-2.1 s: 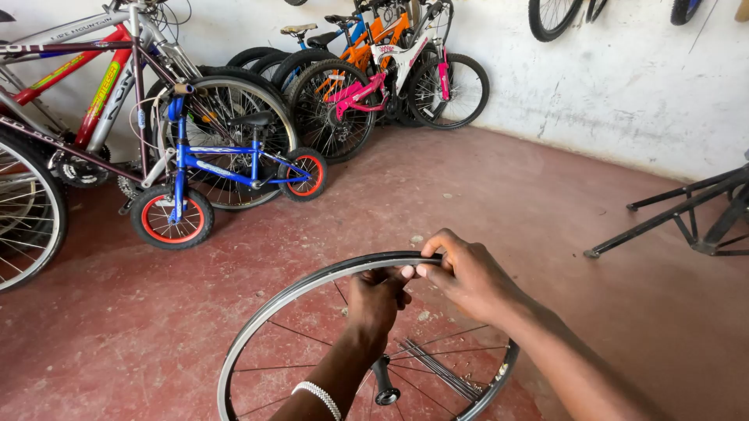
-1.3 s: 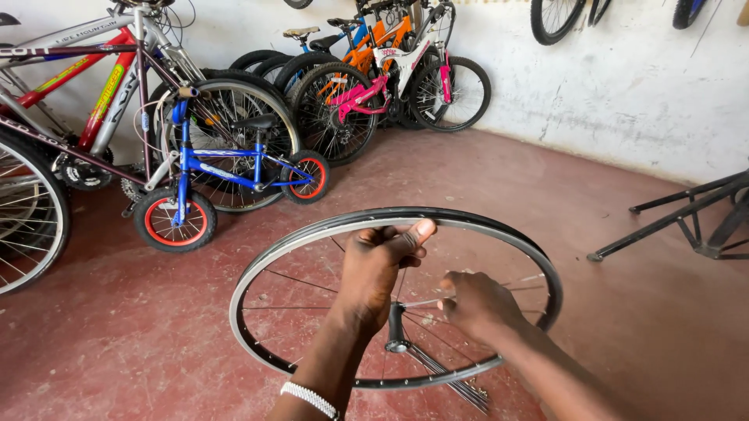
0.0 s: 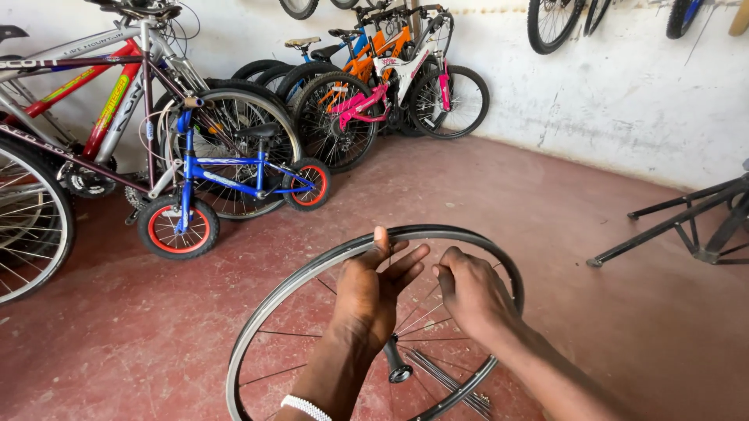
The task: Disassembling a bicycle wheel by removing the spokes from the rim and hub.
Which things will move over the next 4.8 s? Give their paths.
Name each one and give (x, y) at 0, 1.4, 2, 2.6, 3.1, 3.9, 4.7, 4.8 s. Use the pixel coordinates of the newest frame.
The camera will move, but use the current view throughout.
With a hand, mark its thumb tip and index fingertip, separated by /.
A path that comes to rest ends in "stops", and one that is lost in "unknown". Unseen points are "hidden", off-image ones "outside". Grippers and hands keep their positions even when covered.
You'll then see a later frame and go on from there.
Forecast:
left hand: (376, 233)/(393, 234) (365, 259)/(380, 278) (408, 258)/(424, 277) (403, 260)/(424, 272) (394, 257)/(411, 267) (399, 258)/(417, 269) (405, 258)/(424, 270) (406, 257)/(425, 270)
right hand: (444, 273)/(446, 277) (449, 259)/(448, 267) (433, 260)/(433, 278) (444, 266)/(443, 274) (486, 300)/(469, 283) (485, 271)/(473, 262) (470, 266)/(468, 263) (464, 264)/(462, 265)

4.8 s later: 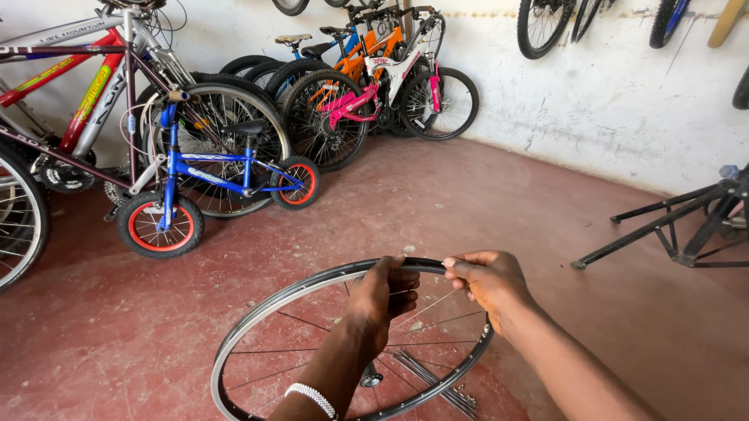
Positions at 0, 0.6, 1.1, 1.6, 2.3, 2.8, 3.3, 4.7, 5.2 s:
silver and black spoked bicycle wheel: (353, 345) (357, 345) (361, 345) (367, 343) (372, 343) stops
left hand: (394, 259)/(412, 272) (401, 263)/(418, 279) (402, 266)/(418, 280) (406, 266)/(421, 281) (410, 268)/(422, 282) (413, 270)/(424, 287) (418, 270)/(429, 289) (425, 273)/(437, 293) (426, 273)/(440, 293)
right hand: (451, 266)/(449, 268) (435, 269)/(438, 276) (435, 271)/(439, 278) (433, 272)/(439, 278) (439, 274)/(445, 280) (441, 279)/(445, 284) (442, 275)/(446, 282) (454, 279)/(457, 290) (453, 279)/(460, 289)

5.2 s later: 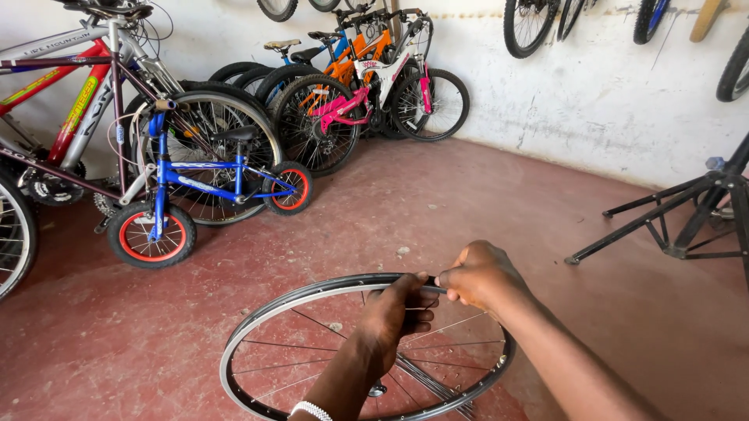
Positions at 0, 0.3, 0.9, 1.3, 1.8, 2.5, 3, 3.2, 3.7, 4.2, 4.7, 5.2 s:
left hand: (417, 275)/(431, 295) (415, 274)/(428, 293) (414, 275)/(425, 288) (409, 273)/(424, 288) (407, 271)/(422, 290) (415, 288)/(420, 293) (412, 290)/(412, 291) (414, 289)/(416, 291) (410, 288)/(409, 294) (411, 291)/(413, 296) (418, 300)/(422, 298) (411, 288)/(417, 290)
right hand: (444, 281)/(451, 290) (444, 282)/(450, 293) (435, 279)/(447, 283) (431, 287)/(446, 295) (434, 290)/(434, 290) (426, 289)/(427, 291) (421, 291)/(425, 294) (421, 290)/(426, 293) (416, 290)/(424, 292) (418, 294)/(426, 292) (415, 290)/(422, 284) (418, 288)/(421, 285)

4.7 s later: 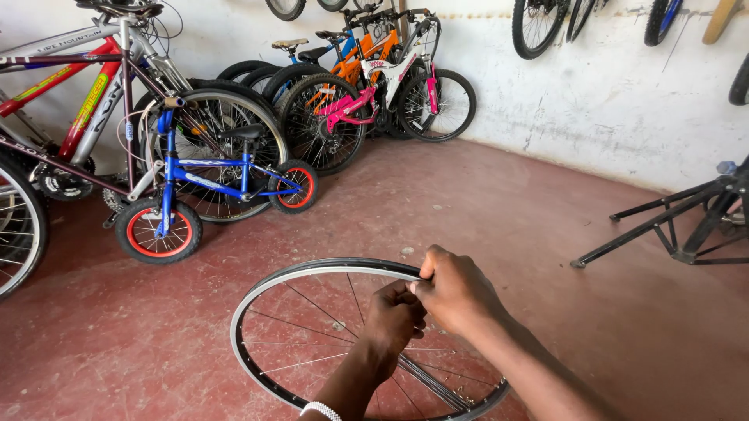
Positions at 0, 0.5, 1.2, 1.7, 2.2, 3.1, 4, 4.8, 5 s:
left hand: (424, 300)/(428, 299) (417, 288)/(423, 289) (414, 288)/(421, 286) (412, 285)/(419, 285) (412, 288)/(417, 284) (409, 286)/(413, 283) (412, 295)/(416, 283) (406, 285)/(407, 280) (410, 286)/(411, 284)

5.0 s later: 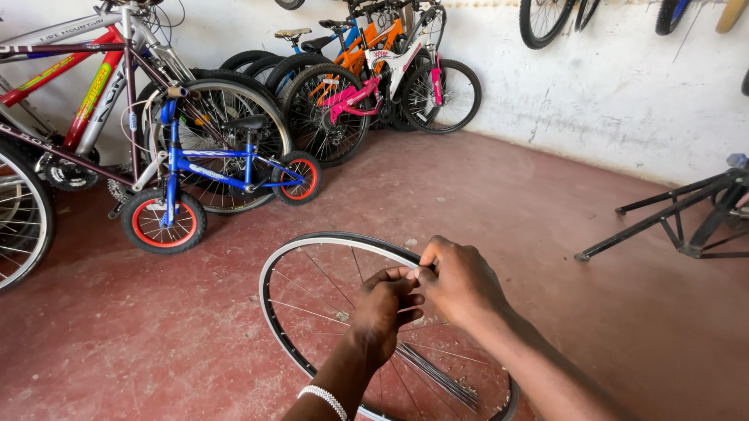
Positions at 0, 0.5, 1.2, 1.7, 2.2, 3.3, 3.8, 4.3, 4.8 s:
left hand: (412, 276)/(413, 273) (415, 281)/(419, 277) (410, 288)/(416, 278) (403, 293)/(415, 275) (410, 290)/(415, 273) (420, 280)/(417, 275) (421, 278)/(418, 275) (423, 276)/(419, 275) (414, 280)/(415, 274)

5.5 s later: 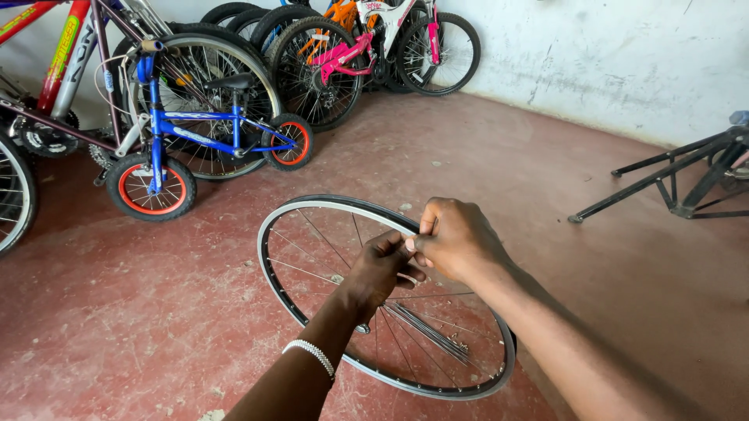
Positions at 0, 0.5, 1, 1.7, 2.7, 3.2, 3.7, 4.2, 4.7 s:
left hand: (416, 241)/(419, 247) (412, 245)/(405, 238) (412, 234)/(416, 236) (411, 238)/(415, 239) (411, 245)/(406, 237) (410, 237)/(415, 242) (411, 243)/(412, 242) (405, 247)/(404, 234) (407, 247)/(406, 234)
right hand: (419, 246)/(422, 245) (415, 242)/(418, 237) (417, 238)/(418, 232) stops

